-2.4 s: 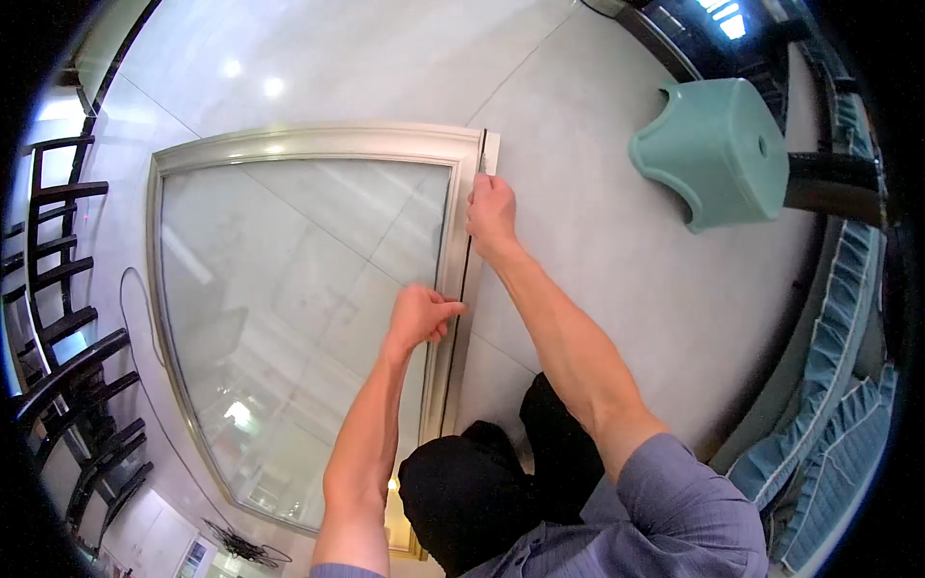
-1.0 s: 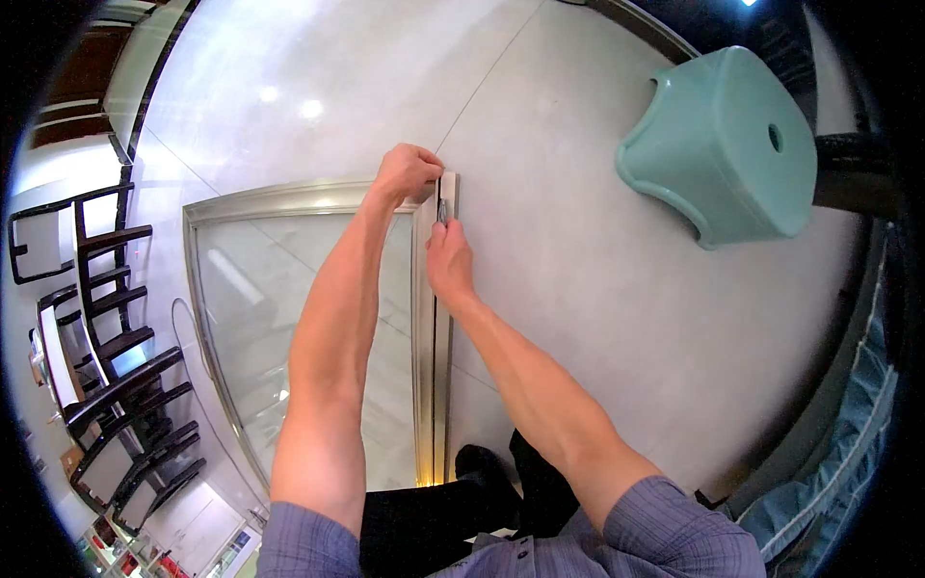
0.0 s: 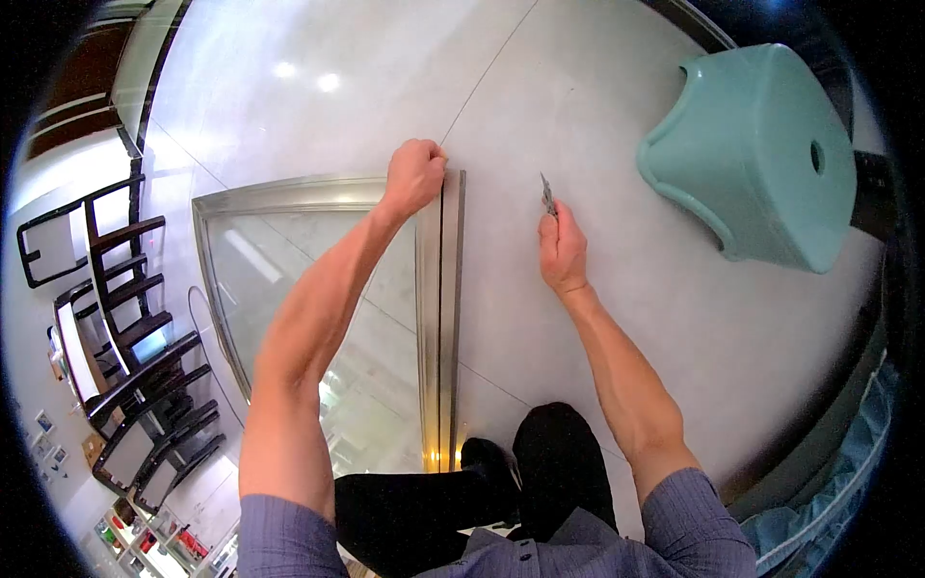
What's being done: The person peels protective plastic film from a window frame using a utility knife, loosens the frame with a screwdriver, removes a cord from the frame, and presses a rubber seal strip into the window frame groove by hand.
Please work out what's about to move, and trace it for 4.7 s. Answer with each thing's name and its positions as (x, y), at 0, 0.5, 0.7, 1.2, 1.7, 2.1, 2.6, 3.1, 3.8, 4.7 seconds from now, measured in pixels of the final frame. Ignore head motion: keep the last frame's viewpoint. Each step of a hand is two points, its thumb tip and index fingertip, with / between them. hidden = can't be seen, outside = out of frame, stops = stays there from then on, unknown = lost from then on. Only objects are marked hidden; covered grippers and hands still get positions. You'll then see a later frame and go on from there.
folding utility knife: (548, 199) (546, 202) (543, 204) (529, 198) (453, 235) (449, 237) (450, 232) (447, 224) (445, 223) (444, 239)
grey and black seal strip: (441, 296) (442, 296) (441, 297) (430, 328) stops
left hand: (437, 155)/(437, 160) (436, 164)/(424, 171) (439, 173)/(440, 172) (409, 257)/(410, 242) (396, 226)/(397, 217) (405, 198)/(405, 174) (401, 191)/(408, 165) (414, 171)/(420, 164) (446, 163)/(446, 167) (444, 153)/(445, 157)
right hand: (546, 216)/(547, 202) (547, 219)/(548, 204) (548, 221)/(547, 206) (528, 217)/(527, 219) (449, 247)/(442, 258) (448, 248)/(439, 256) (444, 245)/(438, 261) (445, 235)/(441, 246) (441, 239)/(439, 245) (446, 254)/(442, 260)

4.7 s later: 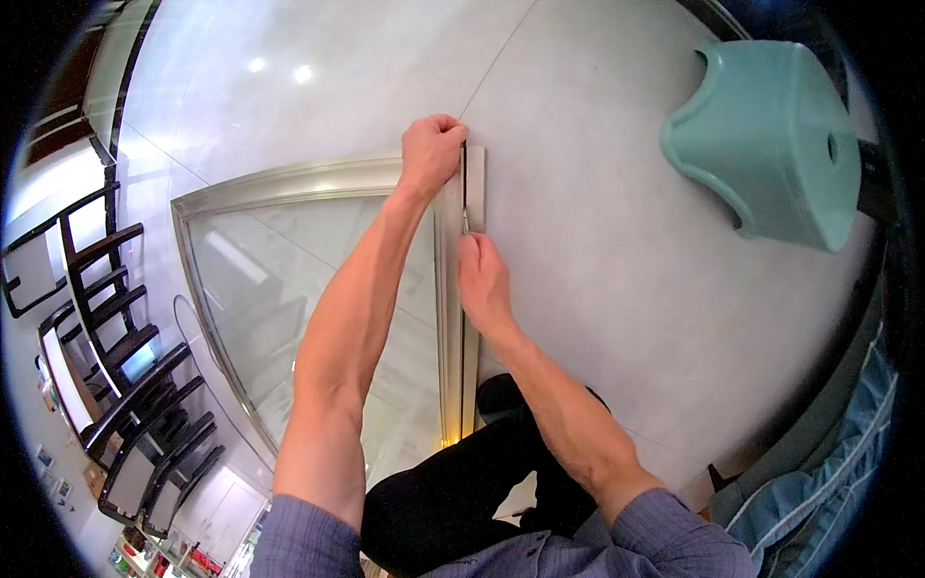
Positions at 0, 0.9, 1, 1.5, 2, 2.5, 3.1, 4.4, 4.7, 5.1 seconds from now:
folding utility knife: (465, 224) (470, 250) (495, 255) (529, 215) stops
grey and black seal strip: (464, 318) (463, 312) (463, 309) (462, 293) (463, 290) (462, 286) (460, 294) (455, 290) (457, 294) (486, 300)
left hand: (464, 130)/(463, 135) (462, 128)/(462, 133) (464, 128)/(464, 135) (461, 130)/(462, 135) (459, 129)/(463, 132) (459, 121)/(462, 122) (450, 113)/(460, 112) (444, 123)/(454, 108) stops
right hand: (472, 240)/(464, 246) (476, 264)/(472, 265) (494, 266)/(498, 260) (477, 145)/(483, 135) (465, 140)/(467, 145) (470, 129)/(471, 137) (466, 136)/(471, 138) (463, 143)/(465, 142) (469, 191)/(470, 185) (500, 345)/(500, 341)

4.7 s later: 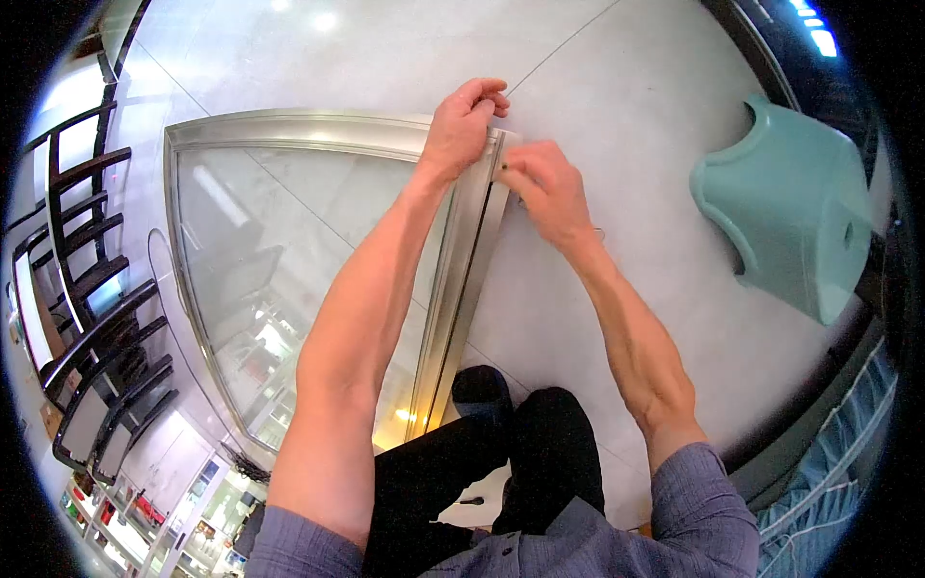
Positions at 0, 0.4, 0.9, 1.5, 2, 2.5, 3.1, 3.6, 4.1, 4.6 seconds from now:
grey and black seal strip: (465, 282) (484, 299) (487, 454) (435, 432) (405, 392) (417, 506) (421, 502) (393, 567) (372, 564) (377, 568)
left hand: (490, 102)/(503, 87) (491, 99)/(500, 87) (449, 396)/(471, 385) (436, 477)/(442, 471) (395, 480)/(394, 456) (427, 464)/(420, 450) (417, 517)/(429, 512) outside (354, 569)/(361, 566) outside
right hand: (505, 179)/(506, 173) (504, 344)/(504, 340) (535, 539)/(538, 535) (464, 422)/(455, 413) (431, 409)/(429, 403) (434, 520)/(442, 519) (409, 486)/(416, 477) (406, 450)/(413, 438) (426, 442)/(409, 426) (400, 465)/(400, 454)

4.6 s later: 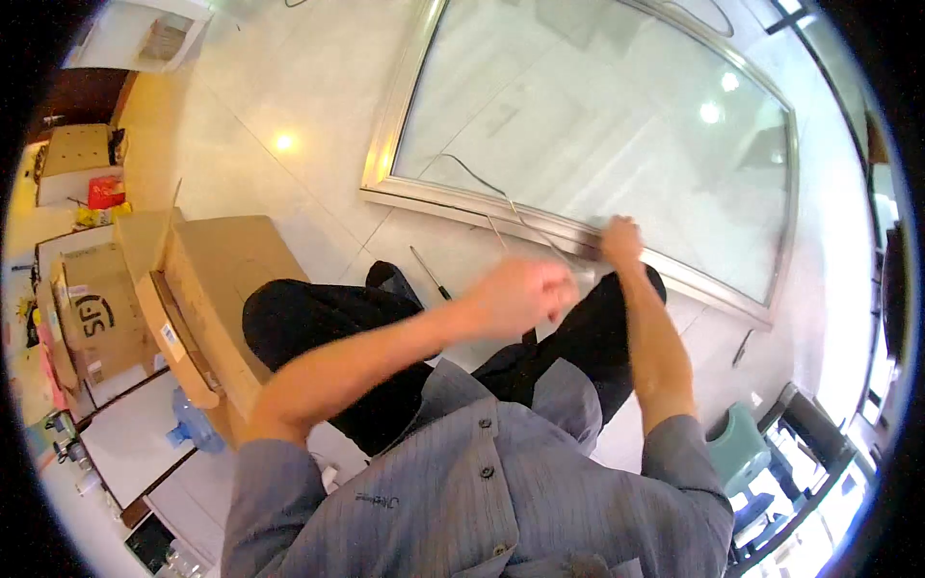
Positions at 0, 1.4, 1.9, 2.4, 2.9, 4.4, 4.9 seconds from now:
grey and black seal strip: (513, 214) (507, 303) (499, 305) (499, 311) (499, 306) (334, 209) (498, 291)
left hand: (570, 294)/(558, 304) (528, 397)/(530, 388) (518, 407)/(528, 399) (507, 414)/(517, 407) (502, 407)/(513, 399) (457, 343)/(457, 327) (474, 293)/(478, 257)
right hand: (602, 234)/(610, 234) (464, 211)/(470, 217) (453, 208)/(460, 213) (451, 205)/(456, 211) (447, 202)/(460, 206) (289, 142)/(298, 149) (493, 274)/(486, 264)

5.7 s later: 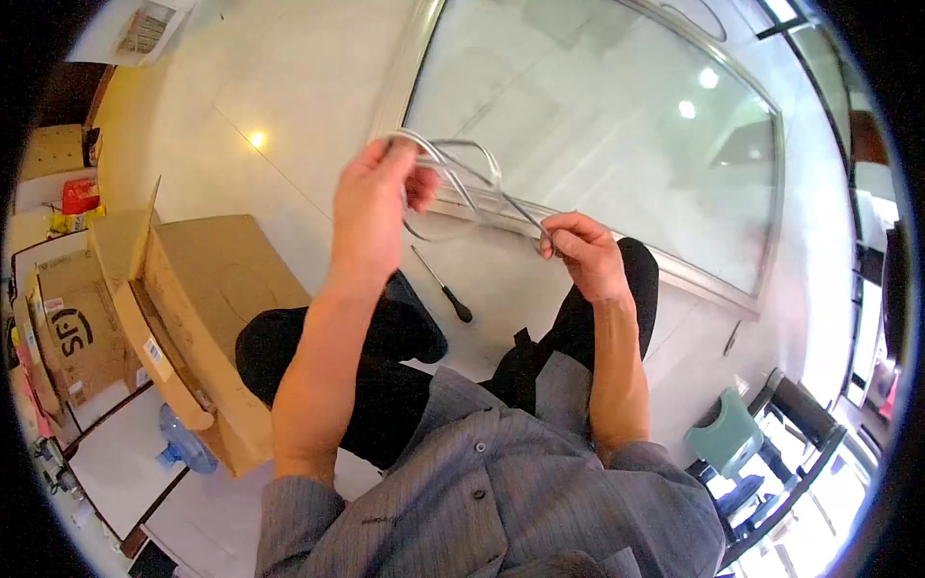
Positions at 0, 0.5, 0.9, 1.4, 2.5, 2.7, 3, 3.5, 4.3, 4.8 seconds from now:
grey and black seal strip: (455, 176) (231, 139) (236, 229) (233, 229) (449, 150) (378, 120) (384, 142) (455, 140) (359, 257) (358, 270)
left hand: (414, 143)/(430, 155) (182, 167)/(199, 150) (149, 276)/(154, 249) (146, 268)/(155, 243) (416, 130)/(426, 130) (342, 101)/(349, 110) (368, 125)/(368, 137) (461, 102)/(467, 101) (367, 238)/(359, 235) (364, 260)/(350, 248)
right hand: (553, 239)/(540, 228) (502, 236)/(493, 222) (477, 229)/(463, 207) (468, 230)/(469, 220) (539, 174)/(529, 180) (529, 207)/(526, 219) (551, 242)/(553, 247) (703, 293)/(700, 290) (449, 285)/(455, 276) (455, 283)/(457, 279)

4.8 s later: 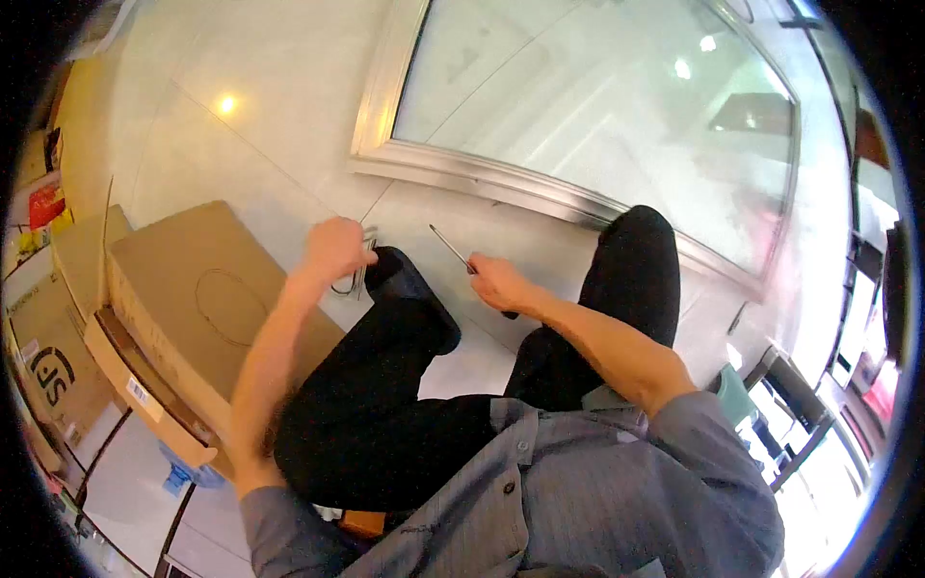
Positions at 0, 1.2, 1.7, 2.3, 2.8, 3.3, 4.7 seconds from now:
grey and black seal strip: (358, 263) (347, 234) stops
black-handled screwdriver: (468, 266) (506, 219) (505, 217) (498, 214) (497, 213) (495, 211) (493, 206)
left hand: (367, 256)/(348, 241) (485, 187)/(492, 192) stops
right hand: (475, 275)/(476, 269) (507, 226)/(500, 203) (507, 221)/(498, 199) (500, 220)/(492, 206) (497, 221)/(492, 203) (502, 226)/(496, 202) (505, 230)/(497, 199)

